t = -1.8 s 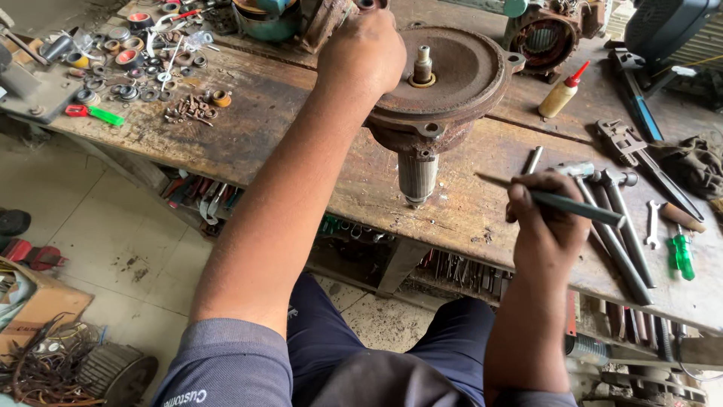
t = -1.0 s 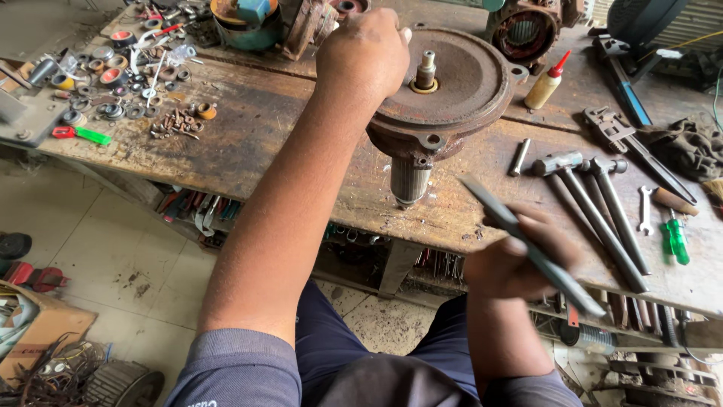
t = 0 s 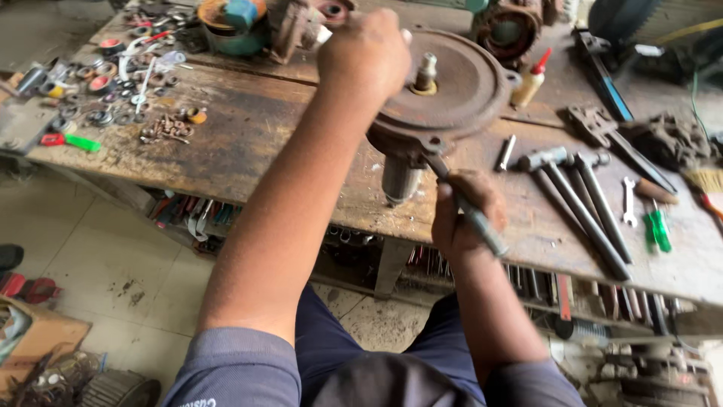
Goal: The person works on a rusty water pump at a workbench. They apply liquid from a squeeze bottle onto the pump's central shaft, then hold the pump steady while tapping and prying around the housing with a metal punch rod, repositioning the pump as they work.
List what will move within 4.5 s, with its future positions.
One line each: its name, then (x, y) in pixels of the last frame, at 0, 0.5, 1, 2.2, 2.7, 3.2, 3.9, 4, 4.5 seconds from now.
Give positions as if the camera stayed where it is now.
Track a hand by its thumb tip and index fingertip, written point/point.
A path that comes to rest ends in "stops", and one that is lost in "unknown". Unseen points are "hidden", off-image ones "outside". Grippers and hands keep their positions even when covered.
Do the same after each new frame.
rusty pump housing with rotor shaft: (425, 113) (425, 113) (424, 112) (440, 111) (436, 111) (429, 108) (423, 115) stops
steel punch rod with flat tip: (465, 205) (508, 214) (521, 246) (540, 225) (497, 212) (494, 208) (481, 218) (506, 240) (522, 247)
left hand: (404, 39)/(385, 37) (395, 37)/(381, 34) (407, 33)/(388, 35) (410, 32)/(404, 26) (410, 41)/(389, 42) (406, 39)/(390, 37) (397, 37)/(375, 36) (398, 38)/(377, 33) (404, 36)/(383, 30)
right hand: (459, 184)/(466, 176) (487, 196)/(499, 190) (473, 194)/(482, 189) (481, 181)/(486, 178) (476, 177)/(485, 170) (474, 165)/(480, 161) (459, 190)/(466, 184) (470, 198)/(476, 190) (477, 192)/(481, 191)

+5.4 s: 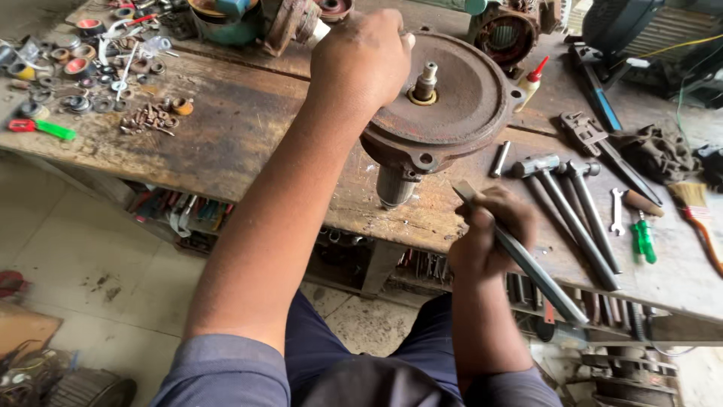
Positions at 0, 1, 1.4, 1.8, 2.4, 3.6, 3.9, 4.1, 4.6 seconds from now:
rusty pump housing with rotor shaft: (423, 119) (424, 117) (424, 118) (422, 114) (425, 111) (418, 108) (421, 120) (413, 123) (409, 127)
steel punch rod with flat tip: (520, 253) (517, 206) (497, 209) (461, 224) (474, 205) (506, 244) (481, 236) (515, 243) (505, 220)
left hand: (408, 36)/(390, 35) (407, 33)/(387, 36) (409, 34)/(391, 35) (403, 37)/(385, 37) (399, 36)/(381, 38) (414, 35)/outside (403, 54)/(388, 19) (400, 46)/(385, 34) (395, 45)/(374, 46)
right hand: (461, 189)/(476, 187) (484, 175)/(490, 175) (463, 176)/(466, 174) (459, 183)/(455, 175) (456, 164)/(463, 158) (479, 200)/(481, 184) (457, 233)/(462, 219) (486, 230)/(489, 214) (489, 194)/(501, 200)

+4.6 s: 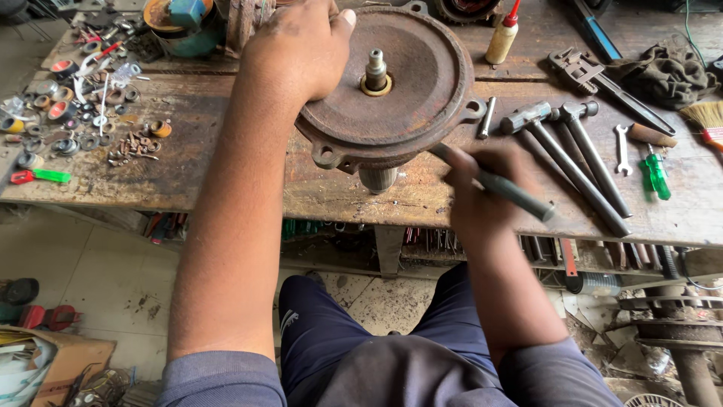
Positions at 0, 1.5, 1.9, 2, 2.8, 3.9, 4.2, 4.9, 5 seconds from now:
rusty pump housing with rotor shaft: (381, 102) (395, 104) (400, 106) (401, 104) (402, 102) (383, 94) (382, 96) (373, 102) (372, 102)
steel punch rod with flat tip: (494, 183) (527, 241) (499, 214) (504, 220) (539, 211) (531, 176) (537, 178) (507, 191) (501, 202)
left hand: (344, 16)/(326, 22) (361, 18)/(338, 21) (366, 19)/(340, 10) (370, 19)/(343, 12) (372, 18)/(344, 7) (339, 8)/(317, 5) (346, 9)/(331, 18) (347, 18)/(332, 27) (346, 20)/(330, 29)
right hand: (471, 159)/(487, 162) (465, 174)/(478, 169) (465, 176)/(481, 169) (470, 176)/(485, 172) (484, 146)/(487, 148) (496, 141)/(503, 128) (505, 161)/(508, 139) (495, 182)/(506, 166) (476, 178)/(494, 167)

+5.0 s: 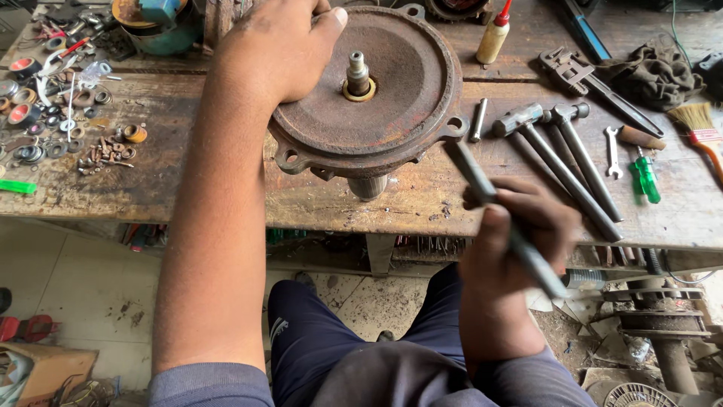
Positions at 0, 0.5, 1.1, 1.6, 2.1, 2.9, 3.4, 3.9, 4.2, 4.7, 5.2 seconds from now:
rusty pump housing with rotor shaft: (364, 107) (363, 106) (360, 105) (360, 103) (357, 106) (298, 118) (308, 112) (318, 105) (321, 103) (325, 104) (317, 104)
steel punch rod with flat tip: (505, 219) (467, 198) (486, 191) (501, 196) (514, 193) (465, 203) (482, 152) (467, 159) (470, 158) (414, 182) (469, 174)
left hand: (335, 19)/(317, 28) (337, 13)/(315, 17) (334, 12)/(313, 17) (337, 10)/(315, 13) (347, 11)/(334, 8) (309, 13)/(305, 14) unknown
right hand: (479, 194)/(496, 181) (459, 180)/(476, 172) (477, 168)/(486, 166) (471, 166)/(481, 164) (514, 180)/(515, 166) (451, 203)/(449, 185) (487, 146)/(486, 139) (456, 152)/(461, 145) (439, 157)/(453, 147) (404, 186)/(423, 178) (448, 162)/(459, 155)

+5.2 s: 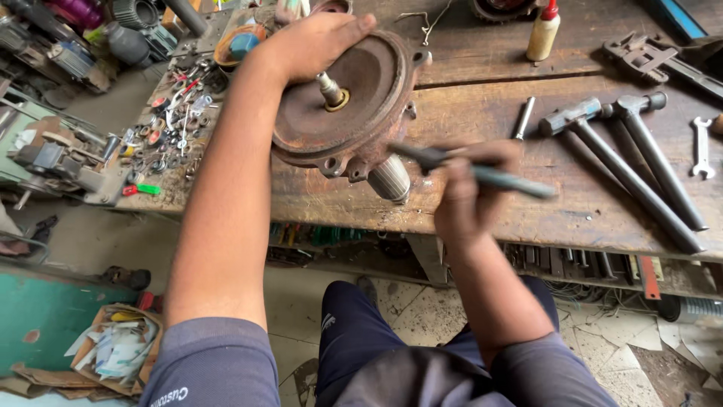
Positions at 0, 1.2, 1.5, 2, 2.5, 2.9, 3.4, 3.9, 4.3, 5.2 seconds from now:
rusty pump housing with rotor shaft: (350, 113) (334, 106) (329, 100) (336, 98) (333, 109) (321, 107) (310, 112) (317, 113) (319, 118) (330, 129)
steel punch rod with flat tip: (472, 171) (416, 169) (425, 175) (415, 178) (443, 171) (421, 160) (377, 141) (392, 143) (398, 162) (472, 153)
left hand: (371, 22)/(360, 43) (334, 32)/(331, 45) (332, 27)/(328, 46) (345, 21)/(343, 31) (337, 22)/(331, 43) (325, 30)/(322, 50) (310, 38)/(310, 62) (315, 34)/(318, 56) (328, 36)/(327, 56) (349, 42)/(345, 49)
right hand: (448, 159)/(462, 152) (398, 162)/(408, 143) (403, 167)/(413, 150) (408, 171)/(417, 157) (416, 162)/(417, 145) (398, 144)/(402, 131) (376, 128)/(385, 112) (386, 129)/(390, 116) (408, 130)/(415, 120) (462, 145)/(465, 126)

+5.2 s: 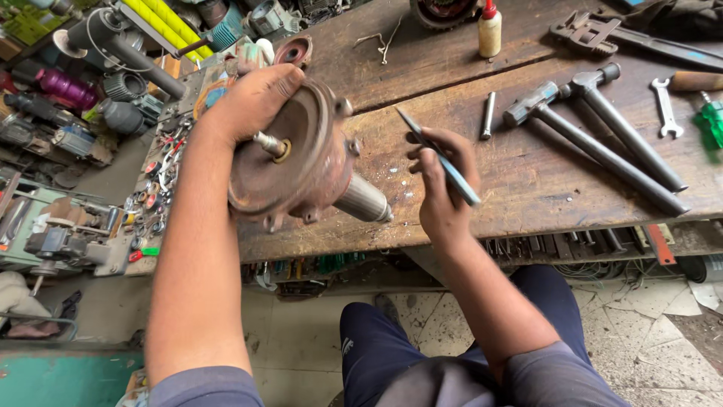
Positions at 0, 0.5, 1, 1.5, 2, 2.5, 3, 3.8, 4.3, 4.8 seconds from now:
rusty pump housing with rotor shaft: (303, 161) (298, 172) (299, 136) (328, 141) (337, 148) (346, 137) (358, 129) (367, 120) (369, 122) (365, 128)
steel punch rod with flat tip: (438, 157) (384, 159) (372, 178) (470, 198) (475, 194) (478, 160) (472, 145) (430, 142) (447, 149) (447, 153)
left hand: (300, 77)/(303, 83) (316, 100)/(289, 91) (318, 99)/(307, 57) (343, 143)/(339, 50) (356, 119)/(360, 45) (372, 90)/(351, 96) (366, 50)/(364, 54) (372, 42)/(368, 27) (382, 49)/(370, 27) (378, 56)/(366, 30)
right hand: (426, 152)/(426, 132) (356, 171)/(363, 156) (336, 194)/(354, 169) (453, 206)/(457, 186) (469, 192)/(482, 176) (483, 164)/(506, 144) (482, 138)/(502, 120) (433, 134)/(441, 128) (479, 142)/(471, 129) (472, 155)/(504, 135)

